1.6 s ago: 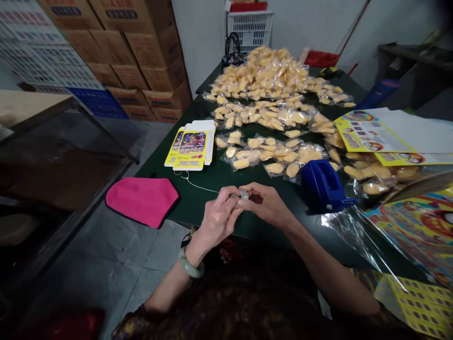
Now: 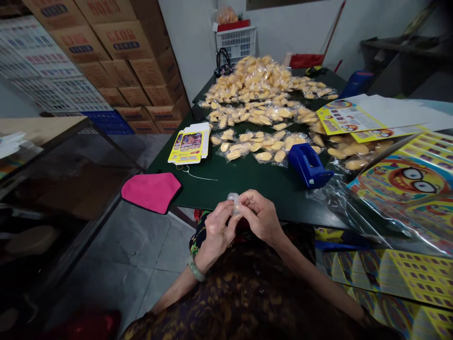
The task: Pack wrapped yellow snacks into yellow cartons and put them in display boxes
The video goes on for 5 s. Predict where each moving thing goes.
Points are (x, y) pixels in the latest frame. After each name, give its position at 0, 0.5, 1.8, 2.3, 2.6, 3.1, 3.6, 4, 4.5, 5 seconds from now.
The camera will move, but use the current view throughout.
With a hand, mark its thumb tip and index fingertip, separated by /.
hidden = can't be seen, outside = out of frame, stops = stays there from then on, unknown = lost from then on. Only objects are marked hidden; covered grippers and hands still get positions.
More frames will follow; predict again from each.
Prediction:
clear tape roll: (234, 201) (231, 197) (231, 194) (231, 192) (231, 192) (229, 198) (228, 199) hidden hidden hidden
left hand: (238, 211)/(241, 209) (235, 206)/(238, 204) (238, 199)/(233, 203) (235, 195)/(234, 198) (233, 197)/(233, 197) (230, 198)/(228, 203) (229, 201)/(225, 204) (231, 197)/(235, 200) (227, 197)/(228, 202) (229, 198)/(227, 204)
right hand: (238, 206)/(241, 208) (237, 200)/(236, 201) (242, 199)/(241, 203) (247, 177)/(248, 184) (247, 181)/(249, 188) (247, 180)/(251, 186) (237, 184)/(243, 177) (236, 187)/(237, 187) (243, 187)/(248, 172) (239, 201)/(230, 201)

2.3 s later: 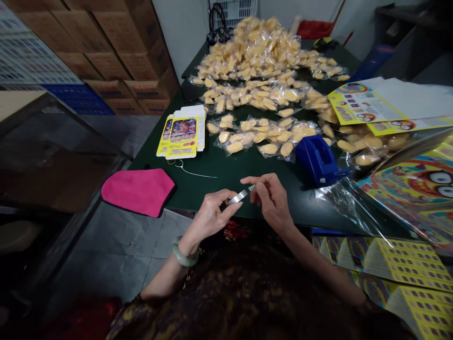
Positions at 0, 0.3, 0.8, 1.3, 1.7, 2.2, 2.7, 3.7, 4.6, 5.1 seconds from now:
clear tape roll: (237, 197) (236, 197) (233, 203) (231, 203) hidden hidden hidden (231, 210) (229, 185) (226, 195)
black tape spool: hidden hidden hidden hidden hidden hidden hidden hidden (222, 186) (222, 196)
left hand: (242, 202)/(240, 204) (240, 204)/(238, 203) (235, 205)/(232, 209) (234, 207)/(229, 209) (237, 203)/(240, 205) (231, 202)/(232, 207) (233, 203)/(231, 209) (238, 210)/(230, 206) (225, 191)/(220, 185) (224, 204)/(224, 196)
right hand: (258, 182)/(258, 190) (257, 186)/(259, 193) (258, 185)/(262, 193) (244, 189)/(249, 178) (244, 193)/(245, 192) (252, 193)/(257, 173) (244, 206)/(234, 205) (234, 213)/(232, 218) (234, 192)/(232, 195) (232, 202)/(228, 203)

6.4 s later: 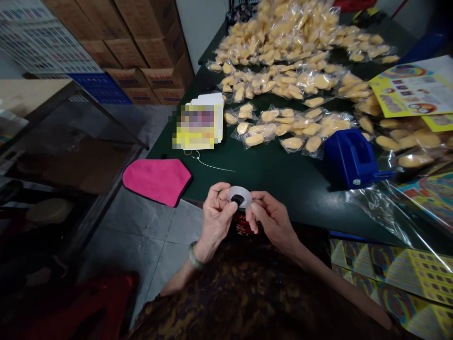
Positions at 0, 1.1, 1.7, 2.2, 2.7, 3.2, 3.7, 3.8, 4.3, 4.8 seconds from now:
clear tape roll: (239, 197) (252, 199) (247, 198) (245, 200) (247, 198) (252, 202) (261, 204) (262, 204) (275, 204) (398, 146)
black tape spool: (237, 200) (251, 203) (244, 200) (243, 202) (247, 200) (251, 204) (260, 206) (261, 207) (272, 206) (392, 146)
left hand: (238, 204)/(229, 187) (252, 207)/(242, 187) (245, 205)/(244, 197) (246, 207)/(246, 206) (247, 207)/(240, 188) (253, 210)/(251, 198) (267, 215)/(260, 204) (267, 215)/(261, 204) (280, 211)/(274, 200) (380, 168)/(427, 119)
right hand: (250, 204)/(246, 202) (254, 208)/(258, 209) (251, 206)/(251, 209) (250, 209)/(249, 212) (253, 205)/(254, 209) (258, 211)/(260, 213) (264, 213)/(267, 217) (266, 213)/(268, 218) (281, 213)/(279, 216) (413, 152)/(420, 143)

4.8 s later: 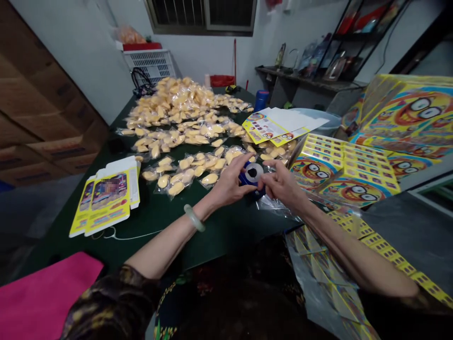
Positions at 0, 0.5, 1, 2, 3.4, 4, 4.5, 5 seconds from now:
clear tape roll: (253, 173) (248, 154) (246, 162) (246, 165) (249, 168) stops
black tape spool: (253, 173) (247, 155) (245, 163) hidden hidden (247, 168) stops
left hand: (255, 188)/(256, 154) (249, 164)/(260, 144) (246, 160)/(254, 157) (243, 161)/(247, 162) (245, 172)/(251, 155) (244, 172)/(248, 160) (244, 173)/(247, 161) (234, 183)/(234, 171)
right hand: (260, 175)/(263, 166) (256, 157)/(254, 149) (251, 163)/(249, 159) (252, 171)/(252, 170) (257, 167)/(262, 175) (272, 179)/(274, 192) (271, 194)/(276, 203) (292, 239)/(300, 254)

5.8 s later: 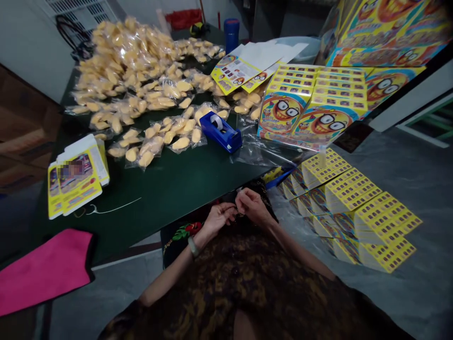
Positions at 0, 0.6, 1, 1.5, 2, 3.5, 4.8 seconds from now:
small yellow printed carton: (75, 176) (75, 176) (75, 176) (75, 176) (75, 176) (46, 193) (94, 198)
left hand: (238, 208)/(238, 209) (235, 210)/(233, 210) (229, 214)/(226, 213) (218, 218)/(220, 214) (111, 211)/(125, 215) (96, 221)/(93, 183) (83, 213)/(82, 203)
right hand: (239, 194)/(242, 201) (229, 186)/(231, 203) (246, 202)/(248, 211) (233, 196)/(230, 196) (235, 131)/(239, 134) (57, 223)/(74, 223) (128, 187)/(104, 183)

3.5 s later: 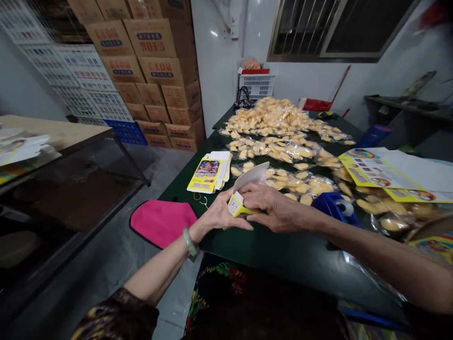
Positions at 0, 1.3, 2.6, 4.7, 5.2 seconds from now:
small yellow printed carton: (244, 192) (263, 214) (258, 219) stops
left hand: (255, 230)/(254, 197) (246, 215)/(249, 208) (248, 206)/(252, 203) (260, 217)/(253, 204) (260, 219)/(253, 206)
right hand: (244, 216)/(252, 225) (291, 225)/(282, 212) (279, 214)/(276, 206) unknown

